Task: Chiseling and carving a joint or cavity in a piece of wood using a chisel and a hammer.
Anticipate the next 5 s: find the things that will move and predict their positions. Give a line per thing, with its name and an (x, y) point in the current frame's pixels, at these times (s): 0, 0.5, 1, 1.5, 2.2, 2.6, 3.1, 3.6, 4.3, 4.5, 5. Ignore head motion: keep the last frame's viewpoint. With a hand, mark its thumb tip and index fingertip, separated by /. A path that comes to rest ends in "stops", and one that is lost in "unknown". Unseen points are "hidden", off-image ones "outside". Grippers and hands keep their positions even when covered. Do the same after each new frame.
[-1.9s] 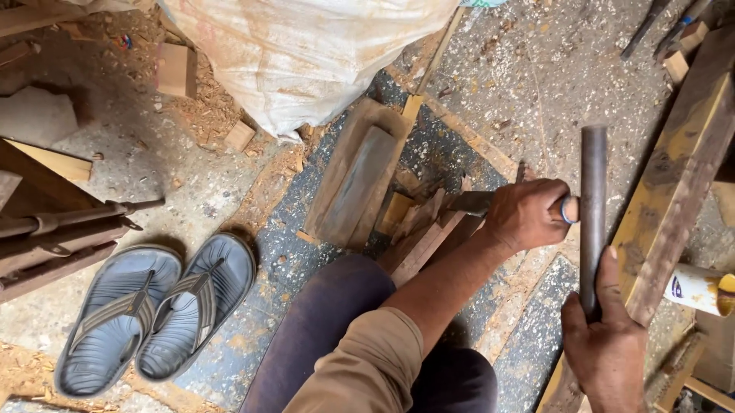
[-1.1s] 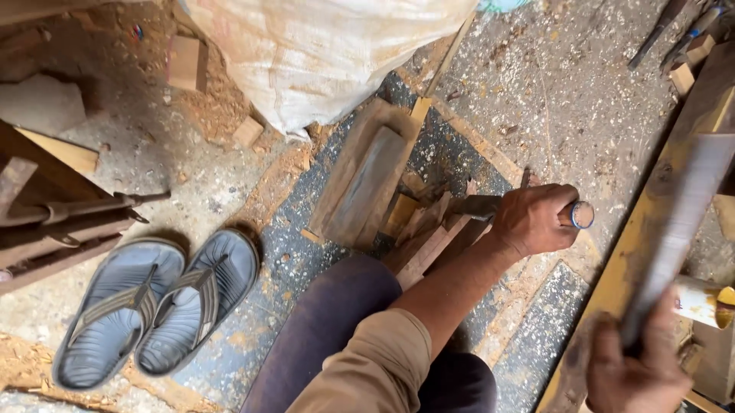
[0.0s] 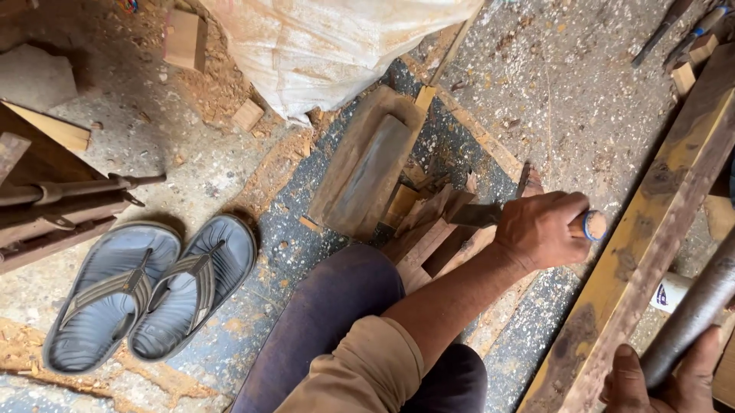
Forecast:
wood-handled chisel with blue bands: (526, 219) (526, 217) (514, 225) (514, 227) (510, 233) (494, 199) (542, 183) (565, 257) (503, 236) (499, 231) (482, 231)
steel striking rod: (694, 314) (655, 251) (586, 242) (664, 244) (649, 269) (538, 320) (466, 317) (460, 292) stops
left hand: (594, 228)/(582, 221) (582, 228)/(570, 222) (571, 234)/(560, 227) (574, 230)/(557, 228) (559, 241)/(550, 231) (534, 206)/(534, 190) (585, 164)/(573, 170) (667, 251)/(620, 248) (427, 196)/(418, 194) (427, 207)/(418, 202) (476, 195)/(470, 180)
right hand: (629, 352)/(727, 340) (605, 331)/(653, 292) (595, 316)/(634, 282) (572, 313)/(610, 274) (589, 331)/(648, 307) (518, 341)/(555, 321) (457, 330)/(465, 338) (504, 280)/(545, 266) (481, 245)/(496, 249) (479, 242)/(496, 241) (463, 244)/(487, 243)

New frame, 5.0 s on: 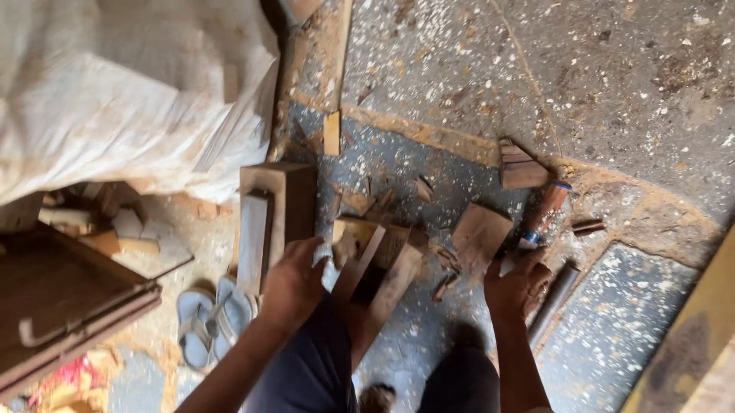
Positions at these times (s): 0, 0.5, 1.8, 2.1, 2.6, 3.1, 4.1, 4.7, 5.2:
wood-handled chisel with blue bands: (535, 233) (522, 211) (319, 404) (299, 406) (301, 362) (310, 405) (302, 302) (311, 323) (289, 379)
steel striking rod: (551, 305) (551, 305) (503, 372) (379, 367) outside outside (291, 408) (321, 356) outside
left hand: (325, 261)/(323, 244) (311, 278)/(313, 268) outside/(321, 385) (331, 406)/(316, 394) (338, 367)/(325, 347) outside/(322, 396) (339, 300)/(320, 298) (333, 339)/(328, 319) (320, 375)/(313, 362)
right hand: (498, 259)/(550, 247) (494, 255)/(504, 263) (472, 407)/(480, 411) outside outside outside outside outside/(382, 412) outside

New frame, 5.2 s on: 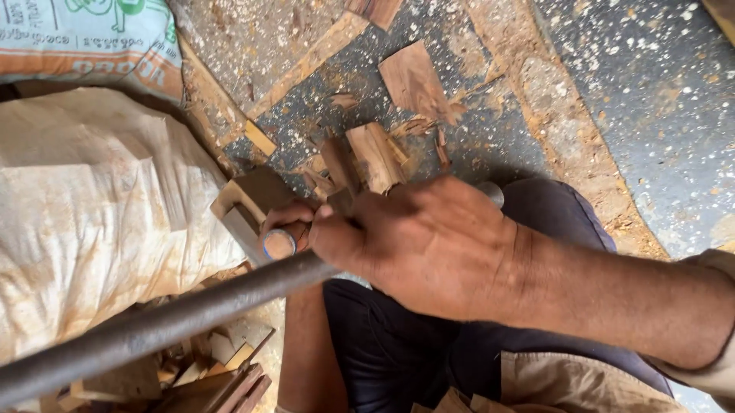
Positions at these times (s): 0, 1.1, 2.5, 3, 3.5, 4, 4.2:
wood-handled chisel with blue bands: (299, 234) (316, 209) (316, 216) (301, 214) (327, 230) (319, 231) (308, 222)
steel striking rod: (270, 281) (342, 222) (354, 213) (348, 205) (342, 236) (340, 231) (295, 260)
left hand: (318, 207)/(311, 209) (326, 207)/(323, 219) (317, 196)/(317, 210) (316, 202)/(317, 199) (347, 216)/(337, 230) (347, 216)/(334, 220) (345, 216)/(328, 215)
right hand: (335, 234)/(345, 223) (373, 201)/(368, 190) (405, 198)/(398, 197) (408, 199)/(403, 199) (390, 215)/(393, 222) (392, 218)/(385, 217) (366, 233)/(370, 239)

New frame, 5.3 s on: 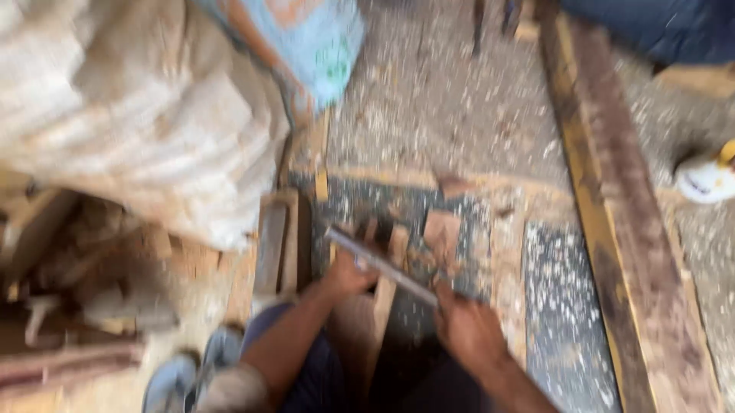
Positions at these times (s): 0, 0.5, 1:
wood-handled chisel with blue bands: (363, 263) (363, 245) (318, 195)
steel striking rod: (404, 281) (398, 261) (484, 250)
left hand: (384, 265)/(378, 261) (388, 247)/(388, 239) (331, 180)/(324, 188)
right hand: (442, 311)/(442, 294) (437, 294)/(441, 289) (477, 272)/(489, 275)

